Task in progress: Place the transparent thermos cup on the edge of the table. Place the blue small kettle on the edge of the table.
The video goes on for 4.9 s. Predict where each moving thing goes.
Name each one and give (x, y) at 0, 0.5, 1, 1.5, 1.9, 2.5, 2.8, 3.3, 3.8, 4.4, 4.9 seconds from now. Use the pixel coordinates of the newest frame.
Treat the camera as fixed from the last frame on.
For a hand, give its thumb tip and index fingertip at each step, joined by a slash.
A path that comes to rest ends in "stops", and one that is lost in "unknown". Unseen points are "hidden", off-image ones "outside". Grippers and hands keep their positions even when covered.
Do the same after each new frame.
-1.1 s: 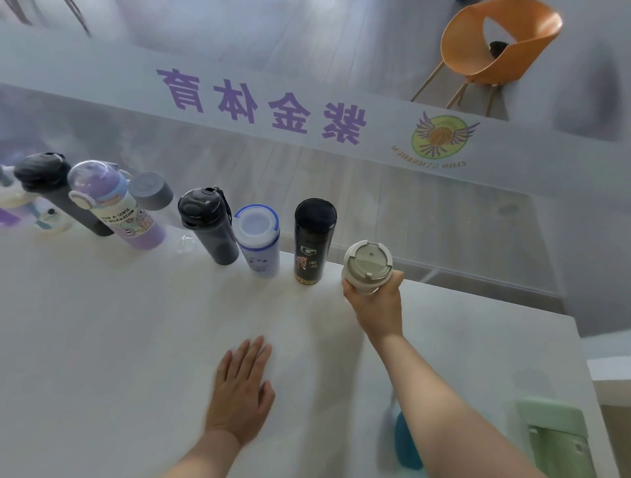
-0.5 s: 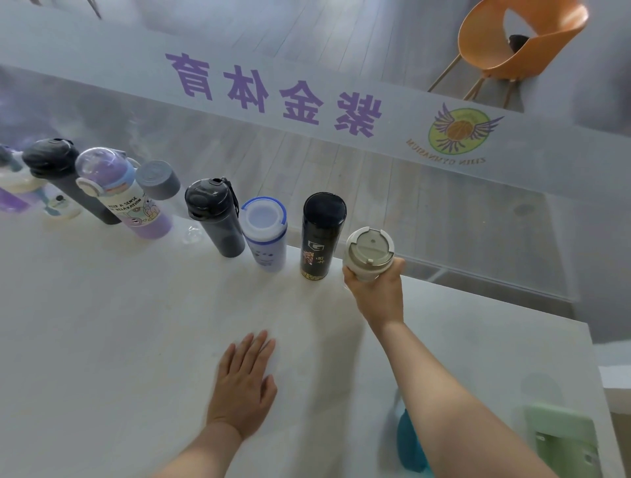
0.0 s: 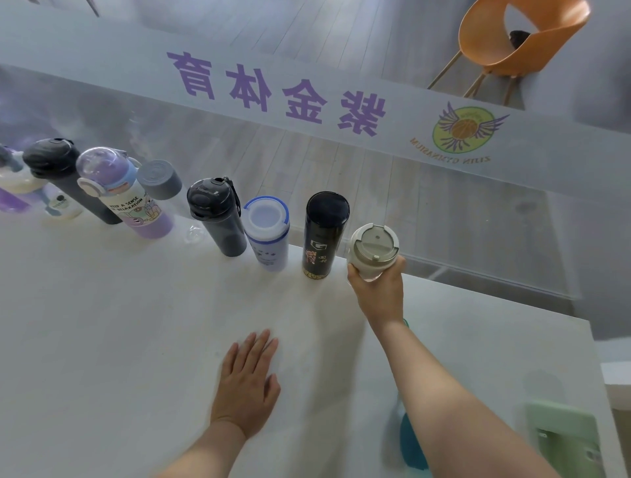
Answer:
small teal-blue bottle with strap: (412, 443) (412, 443) (461, 461) (440, 461) (445, 449) (440, 414) (442, 351) (427, 277) stops
left hand: (271, 379)/(274, 344) (270, 378)/(272, 344) (274, 378)/(272, 342) (410, 453)/(395, 397) outside/(453, 403) (333, 380)/(325, 351) (304, 380)/(305, 347) (302, 380)/(306, 346) (302, 381)/(305, 345) (302, 384)/(305, 346) (315, 392)/(317, 356)
right hand: (349, 264)/(381, 257) (396, 344)/(414, 314) outside/(444, 429) outside/(425, 427) (411, 467)/(451, 419) (412, 428)/(451, 395) (414, 366)/(453, 339) (405, 292)/(434, 271) (405, 286)/(433, 264) (413, 309)/(443, 294) (510, 468)/(520, 438)

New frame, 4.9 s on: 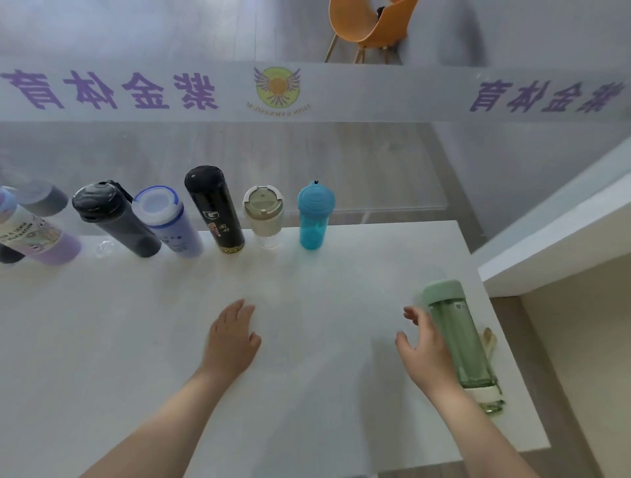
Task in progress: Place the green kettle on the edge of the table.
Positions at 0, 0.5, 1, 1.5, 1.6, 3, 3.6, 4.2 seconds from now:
green bottle with white band: (463, 345) (463, 345) (457, 347) (500, 341) (498, 334) (430, 301) (392, 226) (389, 203)
left hand: (251, 341)/(248, 314) (429, 362)/(452, 329) (455, 362)/(487, 345) (516, 368)/(509, 314) (513, 363)/(505, 310) (317, 337)/(285, 300) (311, 336)/(278, 293) (310, 336)/(277, 293)
right hand: (399, 332)/(403, 309) (481, 406)/(508, 375) (491, 402)/(504, 375) (621, 369)/(594, 346) (611, 364)/(575, 344) (420, 331)/(431, 305) (377, 253)/(393, 234) (370, 229)/(387, 211)

